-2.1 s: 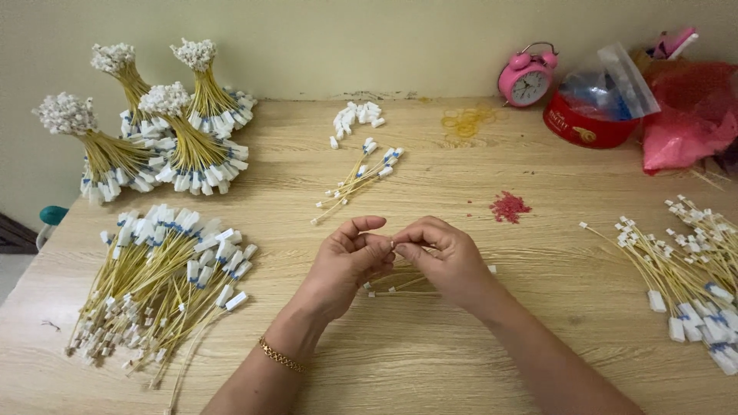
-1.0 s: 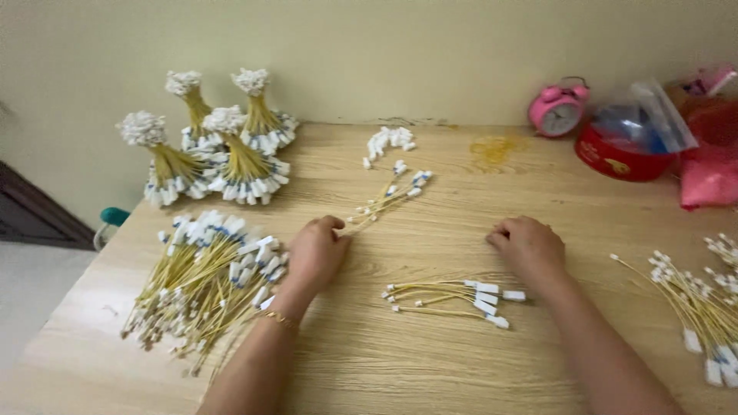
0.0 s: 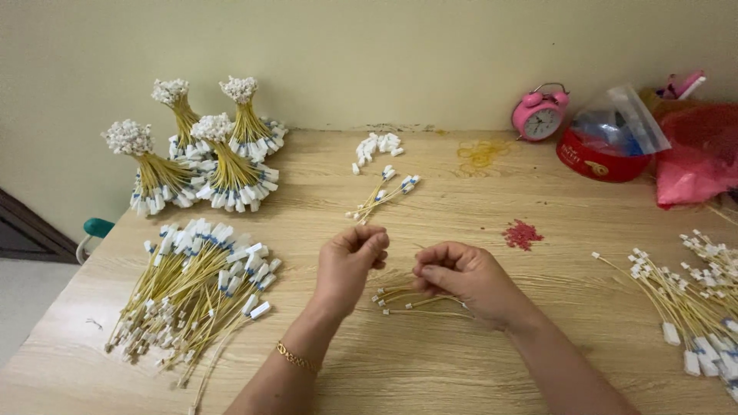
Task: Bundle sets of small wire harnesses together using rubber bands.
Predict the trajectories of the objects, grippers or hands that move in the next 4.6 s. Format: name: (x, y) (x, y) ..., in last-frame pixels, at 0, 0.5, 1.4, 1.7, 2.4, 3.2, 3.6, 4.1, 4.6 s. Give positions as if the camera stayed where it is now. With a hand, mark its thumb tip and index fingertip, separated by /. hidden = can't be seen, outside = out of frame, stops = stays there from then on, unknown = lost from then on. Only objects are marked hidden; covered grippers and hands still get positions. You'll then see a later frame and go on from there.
yellow wire harness with white connectors: (424, 250) (439, 266) (437, 274) (438, 272) (438, 271) (441, 274) stops
left hand: (382, 236)/(384, 234) (404, 254)/(405, 242) (408, 262)/(410, 245) (405, 260)/(407, 242) (407, 260)/(410, 243) (412, 266)/(417, 247) (394, 265)/(393, 271) (347, 216)/(341, 204) (359, 214)/(359, 210)
right hand: (426, 267)/(418, 263) (424, 264)/(420, 256) (418, 271)/(416, 266) (420, 271)/(417, 265) (423, 268)/(421, 263) (423, 269)/(415, 267) (480, 227)/(481, 223) (483, 227)/(488, 232) (459, 229)/(461, 231)

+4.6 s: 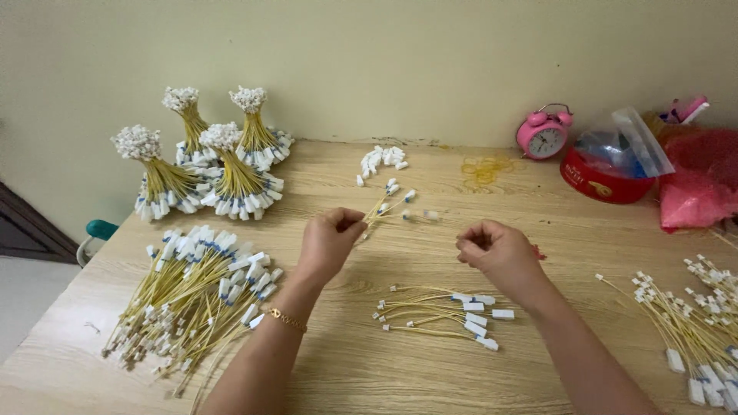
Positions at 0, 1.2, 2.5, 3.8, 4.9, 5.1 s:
yellow wire harness with white connectors: (398, 219) (410, 249) (446, 268) (437, 291) stops
yellow wire harness with white connectors: (383, 214) (419, 220) stops
left hand: (363, 225)/(363, 221) (375, 252)/(378, 247) (398, 266)/(398, 250) (385, 280)/(384, 271) (379, 235)/(372, 241) (371, 216)/(364, 213)
right hand: (461, 244)/(463, 246) (447, 239)/(445, 237) (410, 275)/(410, 268) (433, 270)/(439, 266) (537, 255)/(536, 246) (530, 269)/(526, 260)

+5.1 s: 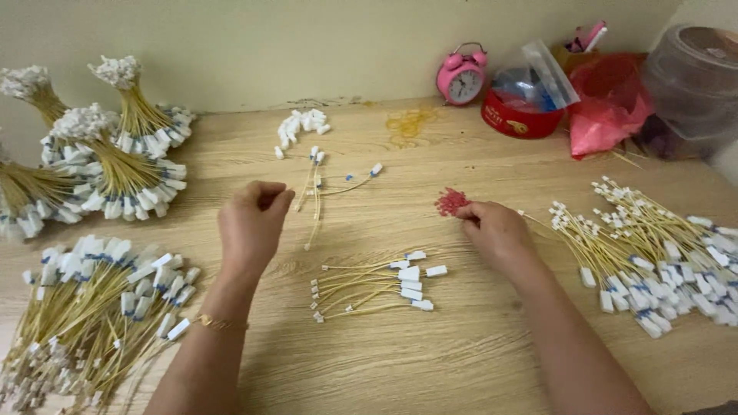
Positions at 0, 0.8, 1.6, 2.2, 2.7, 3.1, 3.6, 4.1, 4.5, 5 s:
yellow wire harness with white connectors: (322, 189) (352, 232) (357, 240) (359, 245) (362, 247) (359, 252) (358, 248) (370, 264) stops
left hand: (290, 195)/(283, 192) (321, 241)/(321, 237) (320, 239)/(325, 234) (323, 243)/(321, 226) (328, 244)/(328, 230) (326, 248)/(325, 230) (320, 246)/(323, 228) (321, 234)/(318, 231) (326, 227)/(297, 213) (293, 210)/(279, 205)
right hand: (463, 223)/(460, 215) (448, 233)/(453, 229) (392, 222)/(392, 219) (343, 246)/(339, 239) (339, 249)/(337, 242) (338, 253)/(338, 247) (337, 244)/(333, 242) (447, 227)/(453, 225) (441, 226)/(449, 223) (448, 229)/(456, 227)

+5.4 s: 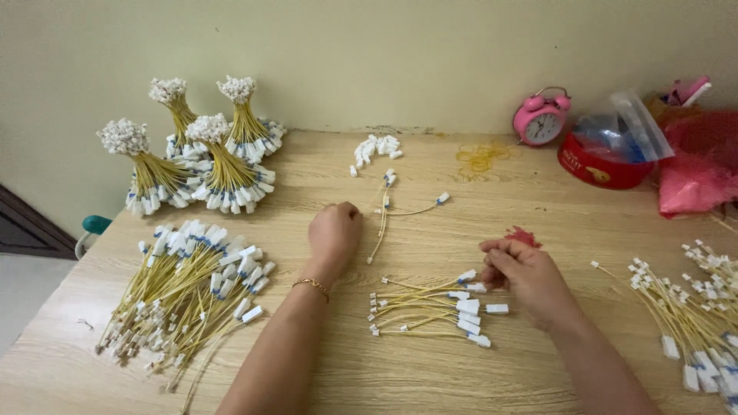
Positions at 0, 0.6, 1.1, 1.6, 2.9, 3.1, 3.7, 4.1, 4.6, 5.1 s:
yellow wire harness with white connectors: (375, 199) (414, 245) (422, 257) (424, 259) (431, 264) (432, 281) stops
left hand: (358, 216)/(353, 217) (387, 242)/(391, 243) (388, 244)/(390, 247) (395, 250)/(395, 242) (401, 254)/(401, 239) (406, 261)/(409, 250) (388, 246)/(375, 235) (384, 240)/(376, 238) (372, 252)/(353, 243) (361, 251)/(354, 246)
right hand: (494, 252)/(480, 252) (443, 255)/(435, 252) (417, 254)/(410, 250) (405, 256)/(406, 250) (414, 258)/(408, 255) (443, 244)/(438, 240) (506, 226)/(513, 233) (502, 219)/(507, 227) (497, 218)/(492, 217) (474, 230)/(477, 226)

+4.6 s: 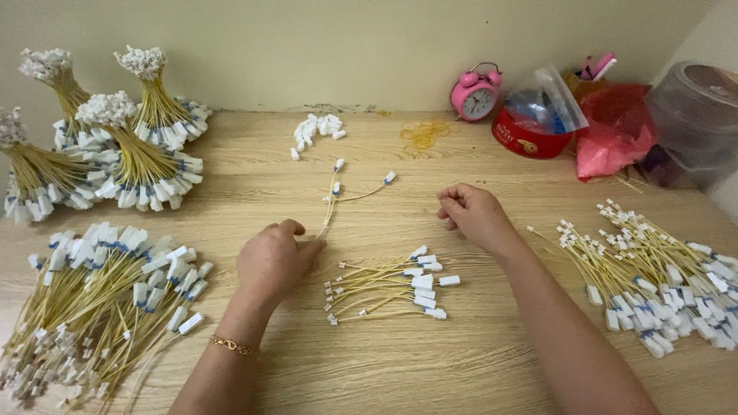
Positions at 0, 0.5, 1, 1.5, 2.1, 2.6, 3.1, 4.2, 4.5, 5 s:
yellow wire harness with white connectors: (361, 195) (361, 195) (361, 195) (361, 195) (361, 195) (365, 197) (366, 199) (333, 231) (333, 233) (361, 206)
yellow wire harness with white connectors: (329, 217) (329, 217) (329, 217) (329, 217) (329, 217) (329, 217) (339, 208) (323, 237) (316, 242) (303, 245)
left hand: (320, 243)/(298, 235) (307, 243)/(300, 239) (301, 236)/(294, 234) (301, 217)/(295, 220) (320, 223)/(313, 217) (332, 223)/(330, 212) (333, 208)/(323, 212) (307, 263)/(299, 248) (307, 233)/(300, 225) (319, 201)/(322, 198)
right hand: (444, 200)/(439, 200) (422, 214)/(424, 209) (415, 208)/(423, 210) (419, 205)/(418, 201) (408, 205)/(417, 206) (390, 196)/(387, 195) (390, 196)/(384, 188) (369, 212)/(362, 208) (361, 219)/(357, 213) (353, 217)/(352, 208)

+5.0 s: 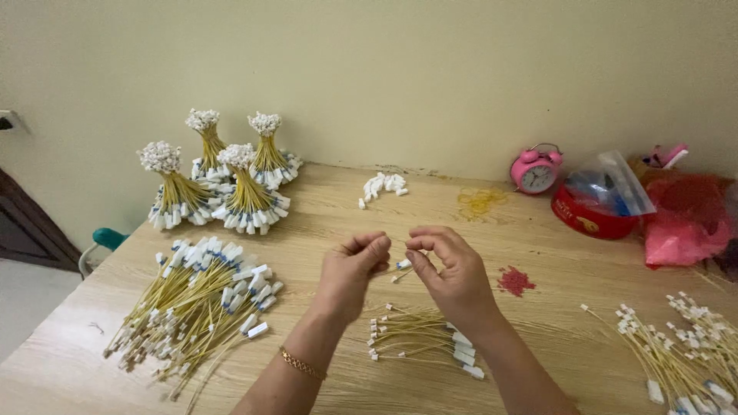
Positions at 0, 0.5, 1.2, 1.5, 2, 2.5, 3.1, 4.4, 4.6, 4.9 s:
yellow wire harness with white connectors: (415, 250) (426, 256) (420, 266) (421, 267) (420, 268) (422, 270) (425, 267) (431, 308) stops
yellow wire harness with white connectors: (415, 261) (415, 261) (415, 261) (415, 261) (415, 261) (415, 261) (415, 261) (436, 264) (426, 270) (414, 269)
left hand: (381, 241)/(384, 239) (395, 250)/(402, 248) (391, 255)/(390, 242) (395, 258)/(392, 244) (392, 257)/(395, 242) (395, 260)/(393, 243) (394, 260)/(394, 243) (392, 270)/(388, 267) (388, 273)/(385, 266) (391, 271)/(394, 269)
right hand: (409, 256)/(409, 248) (414, 256)/(412, 250) (404, 262)/(403, 255) (406, 262)/(406, 260) (404, 262)/(405, 256) (404, 264)/(406, 258) (406, 264)/(401, 263) (494, 280)/(498, 282) (492, 281)/(497, 285) (462, 270)/(466, 270)

